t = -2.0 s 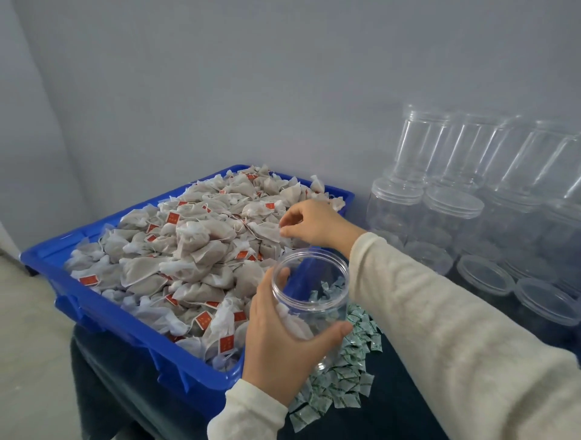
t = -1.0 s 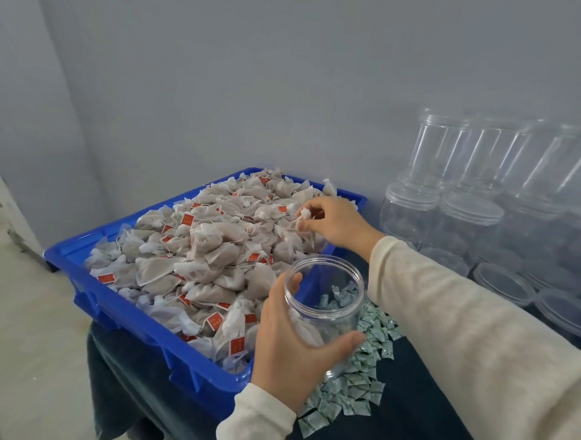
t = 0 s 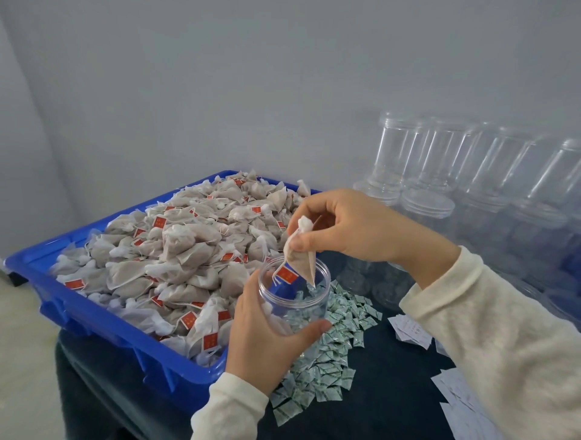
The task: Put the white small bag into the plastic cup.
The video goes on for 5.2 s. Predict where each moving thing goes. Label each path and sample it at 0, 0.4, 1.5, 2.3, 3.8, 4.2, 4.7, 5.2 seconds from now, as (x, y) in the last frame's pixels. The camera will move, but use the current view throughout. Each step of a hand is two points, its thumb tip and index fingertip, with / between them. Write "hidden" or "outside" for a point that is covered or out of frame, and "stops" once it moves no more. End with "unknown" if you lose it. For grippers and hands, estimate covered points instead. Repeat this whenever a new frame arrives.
white tea bag: (300, 254) (292, 316) hidden hidden hidden hidden hidden hidden
white tea bag: hidden hidden (261, 255) (278, 209) hidden hidden hidden hidden
white tea bag: hidden hidden hidden hidden hidden hidden (266, 239) (283, 210)
right hand: (283, 243)/(285, 236) (279, 267)/(283, 263) (257, 250)/(254, 244) (269, 202)/(273, 190) (267, 232)/(271, 228) (259, 244)/(268, 224) (260, 243)/(264, 240) (277, 211)/(279, 202)

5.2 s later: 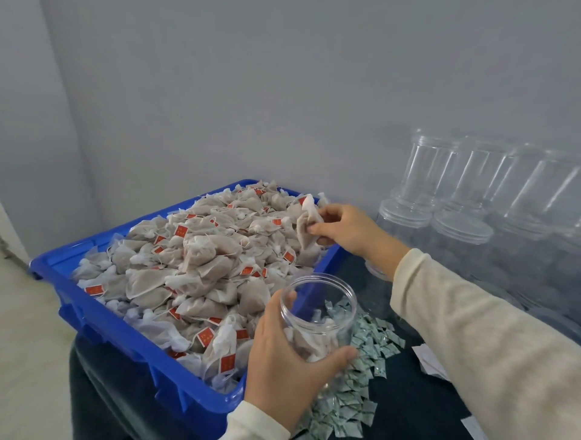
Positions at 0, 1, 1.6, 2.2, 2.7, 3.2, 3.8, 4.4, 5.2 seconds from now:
clear plastic cup: (318, 327) (319, 333) (315, 331) (313, 335) (318, 333) (319, 332) (319, 334) (320, 334) (356, 363)
white tea bag: (309, 227) (323, 326) (324, 321) (322, 321) (326, 322) (330, 324) (333, 331) (333, 323) (371, 358)
white tea bag: (253, 295) (253, 295) (253, 295) (254, 298) (270, 267) (329, 225) (333, 292) (309, 335) (345, 369)
left hand: (367, 364)/(299, 281) (366, 367)/(299, 288) (363, 362)/(298, 285) (359, 364)/(297, 287) (365, 366)/(298, 284) (370, 374)/(302, 286) (370, 371)/(297, 287) (370, 369)/(299, 289) (401, 417)/(345, 326)
right hand: (302, 227)/(305, 218) (323, 305)/(321, 290) (293, 245)/(295, 245) (263, 295)/(255, 282) (273, 267)/(274, 259) (341, 225)/(339, 213) (333, 289)/(340, 281) (328, 294)/(330, 287) (383, 354)/(394, 364)

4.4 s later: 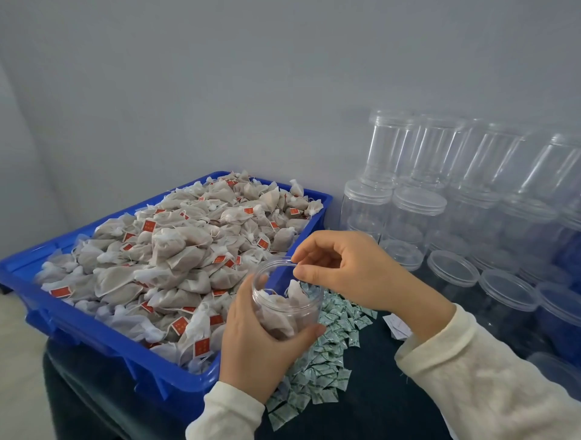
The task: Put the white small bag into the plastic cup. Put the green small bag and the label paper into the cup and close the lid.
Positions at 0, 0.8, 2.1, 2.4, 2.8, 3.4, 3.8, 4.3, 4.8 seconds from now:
clear plastic cup: (287, 308) (320, 331) (374, 348) (377, 350) (408, 364) (449, 387) (457, 391) (478, 394) (471, 392)
white tea bag: (299, 298) (333, 325) (387, 345) (389, 346) (422, 362) (465, 386) (473, 390) (495, 392) hidden
white tea bag: (275, 310) (314, 338) (370, 356) (374, 359) (410, 373) (457, 397) (465, 400) (484, 403) hidden
small green sachet: hidden (356, 328) (376, 319) (382, 351) (414, 366) (456, 389) (464, 393) (484, 396) hidden
white paper label: hidden hidden hidden hidden hidden (498, 432) (540, 383) (544, 355) (481, 374)
left hand: (331, 334)/(267, 270) (361, 372)/(310, 299) (421, 405)/(358, 308) (422, 410)/(362, 314) (457, 427)/(395, 327) outside/(425, 339) outside/(444, 350) outside/(464, 352) outside/(449, 343)
right hand: (289, 270)/(290, 262) (355, 325)/(365, 333) (378, 321)/(386, 324) (406, 304)/(407, 305) (483, 383)/(480, 370) (492, 427)/(491, 432) (553, 399)/(566, 411) (571, 366)/(542, 354) (488, 379)/(509, 388)

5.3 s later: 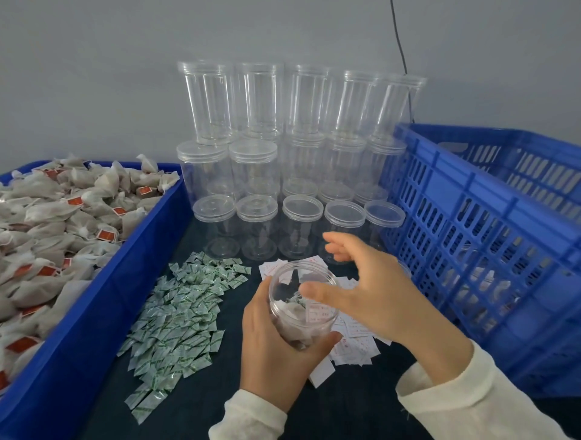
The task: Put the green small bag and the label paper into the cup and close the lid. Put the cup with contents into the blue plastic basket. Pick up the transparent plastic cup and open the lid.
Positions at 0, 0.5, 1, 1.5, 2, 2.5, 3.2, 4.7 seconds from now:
clear plastic cup: (303, 308) (300, 295) (535, 42) (490, 182) hidden hidden hidden hidden
clear plastic cup: (255, 175) (255, 175) (255, 175) (255, 175) (255, 175) (255, 175) (255, 175) (263, 256)
clear plastic lid: (253, 150) (253, 150) (253, 150) (253, 150) (253, 150) (253, 150) (253, 150) (263, 225)
left hand: (342, 344)/(285, 274) (343, 347)/(272, 263) (330, 311)/(302, 260) (313, 304)/(295, 264) (313, 294)/(297, 256) (318, 294)/(303, 257) (308, 290)/(294, 251) (295, 279)/(249, 220)
right hand: (300, 292)/(316, 227) (284, 308)/(280, 248) outside (470, 176)/(488, 173) unknown

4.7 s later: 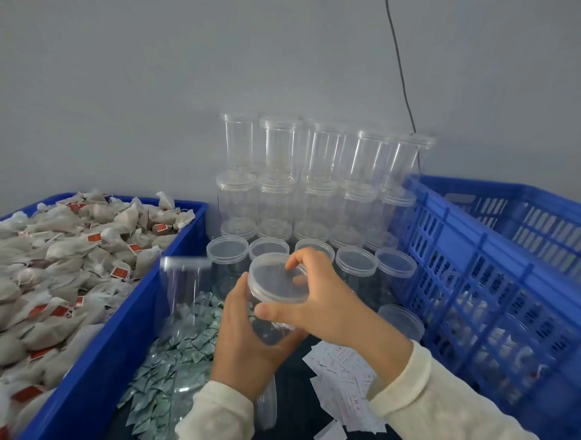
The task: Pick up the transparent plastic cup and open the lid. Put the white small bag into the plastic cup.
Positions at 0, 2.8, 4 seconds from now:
clear plastic cup: (277, 307) (291, 395) (287, 340)
clear plastic lid: (280, 276) (336, 327) (395, 321)
left hand: (309, 335)/(266, 270) outside/(337, 403) (309, 371)/(263, 294)
right hand: (253, 313)/(279, 267) (375, 360)/(318, 336) (370, 335)/(408, 305)

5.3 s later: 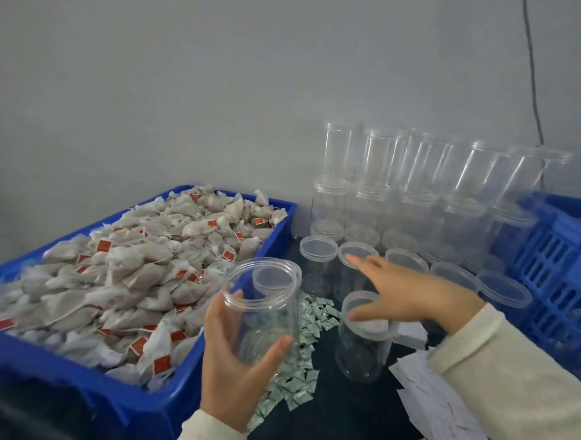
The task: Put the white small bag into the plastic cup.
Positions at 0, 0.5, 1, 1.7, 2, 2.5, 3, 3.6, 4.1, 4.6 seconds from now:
clear plastic cup: (263, 318) (206, 300) (194, 290) (209, 282) (215, 279) (219, 278) (201, 277) (183, 287) (191, 285) (202, 283)
clear lidded plastic cup: (365, 337) hidden hidden (299, 332) stops
white tea bag: hidden hidden (211, 261) (208, 179) (214, 223) (218, 301) (205, 296) (187, 303) (193, 302) (203, 301)
white tea bag: hidden hidden hidden hidden hidden hidden hidden (207, 267) (206, 220) (186, 193)
left hand: (300, 342)/(237, 285) (245, 316)/(186, 261) (230, 307)/(173, 260) (242, 301)/(182, 250) (249, 299)/(190, 251) (256, 300)/(195, 251) (243, 296)/(177, 251) (221, 303)/(158, 259) (226, 303)/(163, 260) (237, 300)/(167, 255)
right hand: (344, 318)/(341, 250) (219, 266)/(224, 265) (211, 268)/(214, 272) (208, 167)/(208, 161) (213, 213)/(210, 207) (212, 227)/(213, 227) (221, 236)/(225, 239) (211, 289)/(214, 290) (211, 209)/(214, 208) (190, 174)/(198, 174)

